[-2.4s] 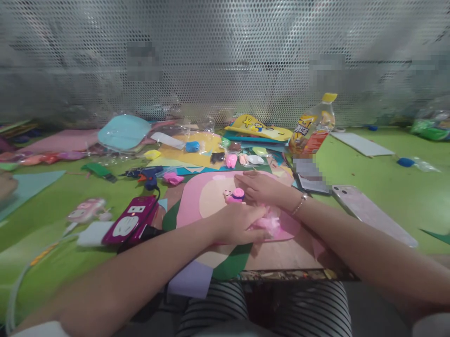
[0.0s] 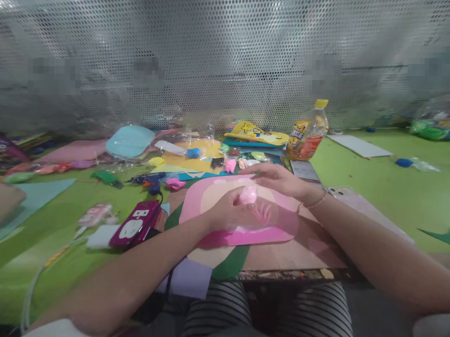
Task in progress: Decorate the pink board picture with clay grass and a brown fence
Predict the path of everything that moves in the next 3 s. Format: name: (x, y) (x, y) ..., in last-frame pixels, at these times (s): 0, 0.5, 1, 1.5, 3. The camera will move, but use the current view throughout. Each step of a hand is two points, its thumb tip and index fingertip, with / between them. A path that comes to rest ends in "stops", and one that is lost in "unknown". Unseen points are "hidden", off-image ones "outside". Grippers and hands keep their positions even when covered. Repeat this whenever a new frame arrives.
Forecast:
light pink clay in clear bag: (247, 195) (240, 195) (238, 208) (235, 198) (237, 193)
left hand: (262, 205)/(253, 202) (249, 193)/(248, 200) (250, 193)/(248, 204) (241, 188)/(250, 199) (237, 177)/(237, 184)
right hand: (254, 179)/(242, 175) (251, 184)/(248, 183) (248, 200)/(242, 206) (248, 187)/(241, 183) (241, 183)/(242, 187)

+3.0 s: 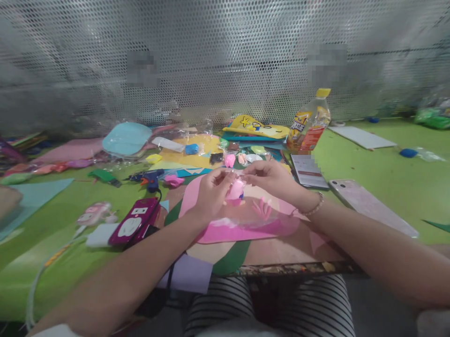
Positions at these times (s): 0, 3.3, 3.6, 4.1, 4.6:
light pink clay in clear bag: (236, 189) hidden (185, 183) stops
thin pink sculpting tool: hidden (284, 185) (280, 182) (275, 179) (262, 179)
left hand: (235, 173)/(235, 179) (211, 172)/(211, 170) (268, 231)/(260, 231) (306, 293)/(294, 241) (286, 282)/(281, 235)
right hand: (239, 178)/(241, 182) (274, 175)/(275, 169) (274, 184)/(279, 186) (274, 181)/(277, 174) (263, 178)/(262, 182)

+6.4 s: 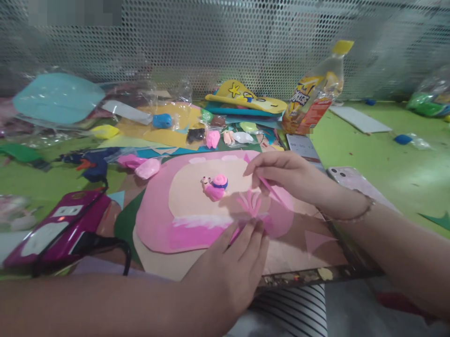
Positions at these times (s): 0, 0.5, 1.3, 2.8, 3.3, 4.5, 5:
thin pink sculpting tool: (268, 186) (258, 168) (254, 175) stops
right hand: (257, 175)/(245, 173) (249, 169)/(251, 186) (247, 184)/(253, 194) (248, 184)/(252, 196) (249, 182)/(253, 195) (250, 185)/(256, 197) (251, 184)/(257, 196)

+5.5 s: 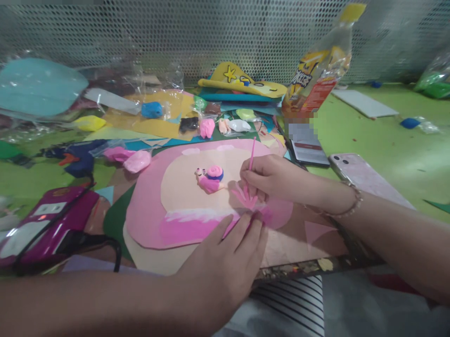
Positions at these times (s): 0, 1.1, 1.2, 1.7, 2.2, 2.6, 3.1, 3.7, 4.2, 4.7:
right hand: (246, 176)/(248, 191) (245, 179)/(254, 191) (245, 179)/(253, 191) (246, 178)/(253, 190) (249, 169)/(256, 184) (246, 173)/(252, 187) (246, 174)/(253, 187) (243, 172)/(247, 185) stops

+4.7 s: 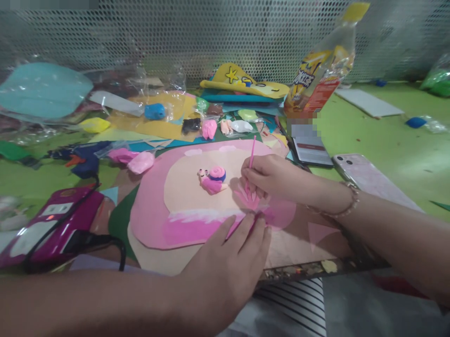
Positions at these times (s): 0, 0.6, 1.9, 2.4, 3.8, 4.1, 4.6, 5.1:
thin pink sculpting tool: (251, 163) (250, 166) (249, 168) (248, 168) (245, 168) (246, 168) (244, 168) (245, 173)
right hand: (246, 174)/(252, 187) (243, 174)/(251, 187) (241, 176)/(252, 188) (240, 176)/(250, 188) stops

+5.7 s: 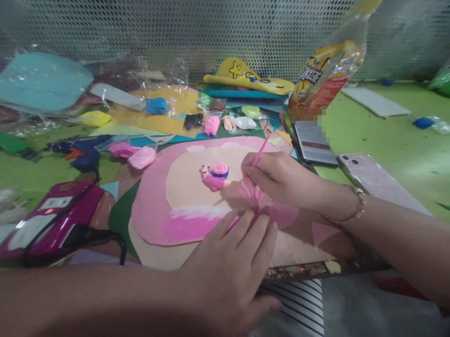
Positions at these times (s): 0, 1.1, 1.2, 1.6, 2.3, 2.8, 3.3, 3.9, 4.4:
thin pink sculpting tool: (256, 160) (252, 166) (252, 166) (247, 167) (249, 166) (251, 166) (250, 165) (262, 156) (262, 152)
left hand: (280, 296)/(274, 225) (275, 278)/(255, 219) (275, 278)/(255, 217) (275, 276)/(256, 218) (275, 274)/(256, 217) (274, 275)/(255, 218) (272, 272)/(255, 213) (273, 274)/(260, 203) (273, 270)/(260, 211)
right hand: (247, 167)/(252, 183) (245, 177)/(257, 187) (244, 177)/(257, 188) (241, 174)/(253, 187) (243, 175)/(254, 187) (244, 176)/(259, 188) (244, 176)/(256, 187) (256, 161)/(266, 176) (258, 162)/(266, 175)

